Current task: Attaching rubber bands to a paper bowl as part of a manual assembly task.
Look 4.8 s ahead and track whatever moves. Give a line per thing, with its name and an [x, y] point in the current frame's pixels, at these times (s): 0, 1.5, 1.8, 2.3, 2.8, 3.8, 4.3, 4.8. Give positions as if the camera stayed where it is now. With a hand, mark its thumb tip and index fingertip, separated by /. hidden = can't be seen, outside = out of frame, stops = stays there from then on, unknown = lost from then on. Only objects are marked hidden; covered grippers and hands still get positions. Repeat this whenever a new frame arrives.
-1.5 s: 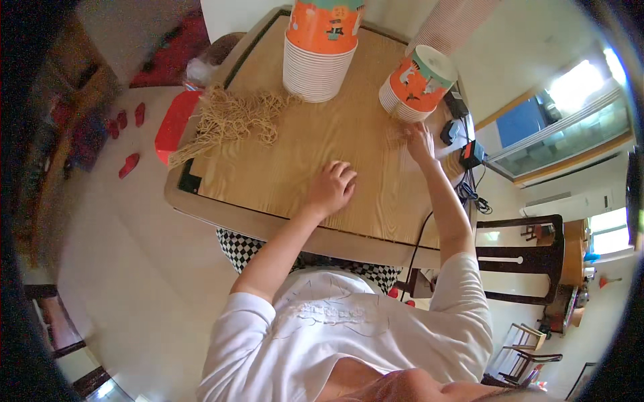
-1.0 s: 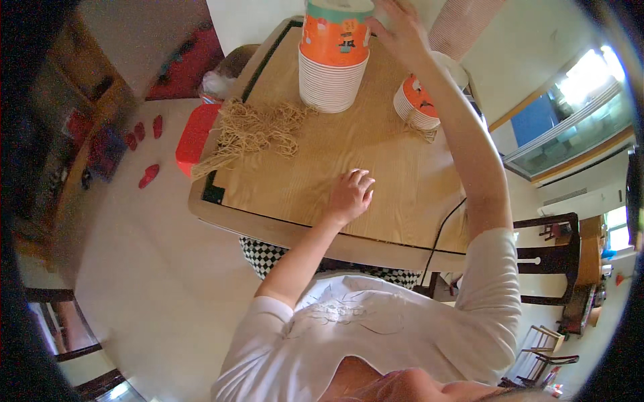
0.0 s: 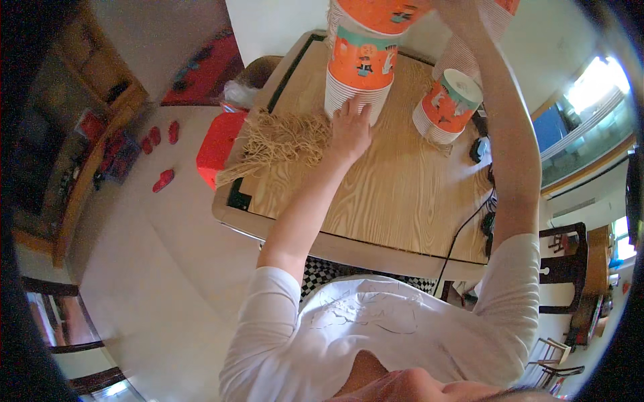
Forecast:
orange printed paper bowl: [376, 13] [385, 224] [385, 224] [386, 218] [405, 206] stops
piece of tan twine: hidden [291, 143] [314, 47] [334, 186] [347, 237] [336, 251] [338, 250] [370, 266]
left hand: [372, 124]/[369, 106] [298, 120]/[295, 120] [297, 28]/[293, 32] [333, 188]/[329, 189] [324, 232]/[321, 230] [328, 262]/[326, 257] [309, 251]/[306, 244] [390, 274]/[384, 235]
right hand: outside [404, 166]/[404, 164] [406, 165]/[406, 164] [403, 188]/[398, 172] [381, 257]/[375, 254] [369, 264]/[366, 241] [377, 259]/[373, 255] [378, 275]/[374, 265]

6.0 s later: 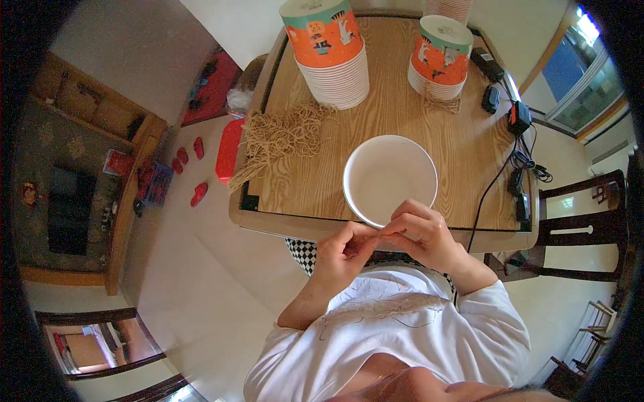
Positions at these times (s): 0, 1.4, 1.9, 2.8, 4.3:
orange printed paper bowl: [389, 181] [357, 199] [343, 193] stops
piece of tan twine: [374, 236] [368, 177] [370, 173] [372, 167] [376, 169]
left hand: [376, 240]/[374, 229] [372, 180]/[369, 177] [371, 176]/[368, 175] [371, 168]/[368, 167] [379, 172]/[379, 168]
right hand: [388, 240]/[389, 232] [394, 192]/[398, 187] [397, 174]/[395, 167] [387, 173]/[385, 167] [390, 173]/[392, 170]

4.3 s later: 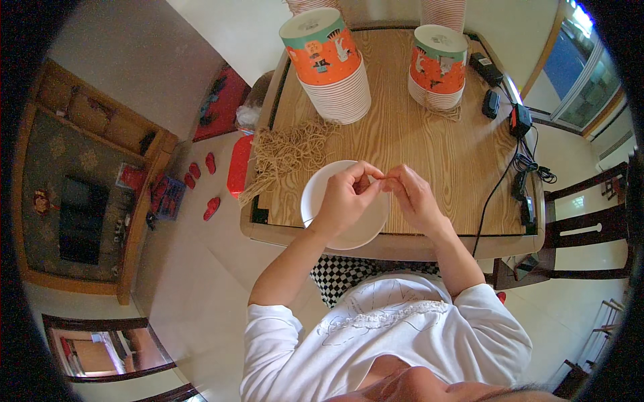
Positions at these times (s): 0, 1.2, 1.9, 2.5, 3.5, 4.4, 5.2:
orange printed paper bowl: [345, 206] [346, 205] [346, 206] [345, 205] [347, 203] [390, 231] [397, 264]
piece of tan twine: [376, 181] [376, 180] [377, 180] [377, 178] [379, 175] [387, 178] [341, 215]
left hand: [379, 184]/[379, 180] [371, 185]/[368, 185] [374, 185]/[371, 182] [374, 183]/[372, 179] [376, 177]/[374, 176] [376, 179]/[369, 178] [397, 213]/[402, 211]
right hand: [390, 184]/[391, 181] [392, 179]/[386, 171] [389, 182]/[384, 175] [387, 181]/[385, 176] [386, 177]/[383, 172] [397, 169]/[396, 169] [396, 197]/[390, 192]

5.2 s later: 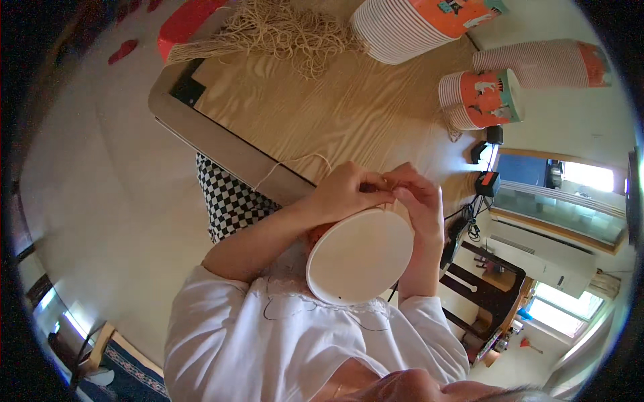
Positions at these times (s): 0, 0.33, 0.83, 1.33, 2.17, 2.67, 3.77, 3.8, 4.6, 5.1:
orange printed paper bowl: [357, 255] [371, 252] [360, 257] [355, 254] [356, 254] [358, 254] [363, 267] [365, 266] stops
piece of tan twine: [310, 156] [310, 156] [305, 158] [284, 162] [293, 160] [295, 159] [292, 171] [292, 170] [296, 174] [296, 177]
left hand: [390, 202]/[387, 198] [393, 188]/[389, 183] [386, 201]/[381, 195] [358, 206]/[362, 200] [361, 197]/[357, 193] [366, 202]/[375, 195] [386, 224]/[386, 214] [388, 224]/[386, 216] [392, 226]/[391, 219] [388, 219]/[388, 214]
right hand: [397, 185]/[393, 174] [400, 175]/[399, 177] [395, 188]/[395, 198] [378, 186]/[380, 183] [388, 182]/[389, 180] [373, 186]/[372, 183] [391, 210]/[399, 206] [392, 211]/[400, 206] [401, 223]/[411, 210] [405, 213]/[408, 212]

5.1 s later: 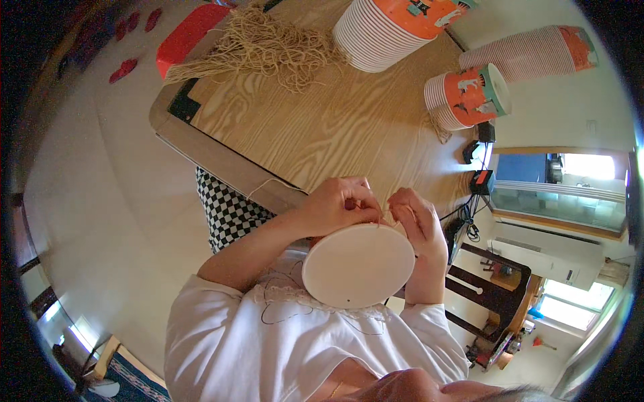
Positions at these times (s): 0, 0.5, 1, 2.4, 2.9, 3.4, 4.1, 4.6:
orange printed paper bowl: [358, 264] [354, 255] [353, 254] stops
piece of tan twine: [286, 183] [280, 182] [278, 180] [280, 185] [280, 185] [279, 185] [363, 190] [361, 189]
left hand: [375, 219]/[375, 214] [364, 201]/[364, 192] [356, 203]/[365, 195] [368, 177]/[369, 184] [366, 182]/[369, 179] [365, 185]/[365, 181] [356, 183]/[356, 179] [352, 183]/[355, 179]
right hand: [391, 212]/[395, 211] [382, 201]/[384, 201] [381, 199]/[380, 195] [375, 188]/[377, 185] [378, 183]/[382, 179] [374, 183]/[375, 175] [375, 188]/[372, 190] [367, 194]/[368, 187]

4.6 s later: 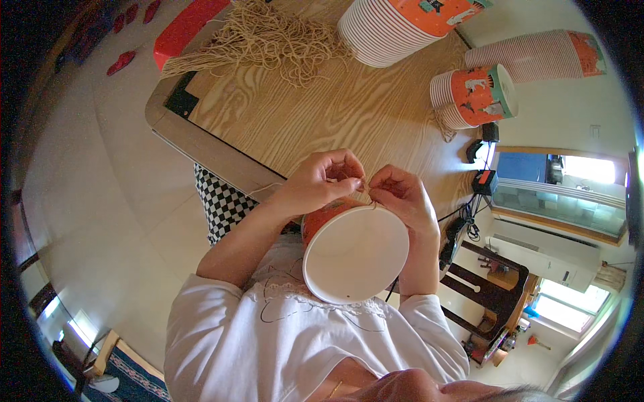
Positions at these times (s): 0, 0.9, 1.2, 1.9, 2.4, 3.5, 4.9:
piece of tan twine: [365, 190] [365, 190] [361, 185] [360, 170] [359, 170] [360, 171] [365, 162]
left hand: [357, 184]/[360, 180] [359, 190]/[357, 183] [353, 187]/[350, 182] [354, 180]/[351, 169] [352, 174]/[348, 166] [356, 169]/[352, 164] [364, 165]/[358, 158]
right hand: [371, 195]/[373, 188] [368, 186]/[368, 185] [369, 187]/[371, 186] [366, 176]/[368, 173] [365, 183]/[367, 179] [365, 177]/[365, 176] [369, 173]/[372, 173]

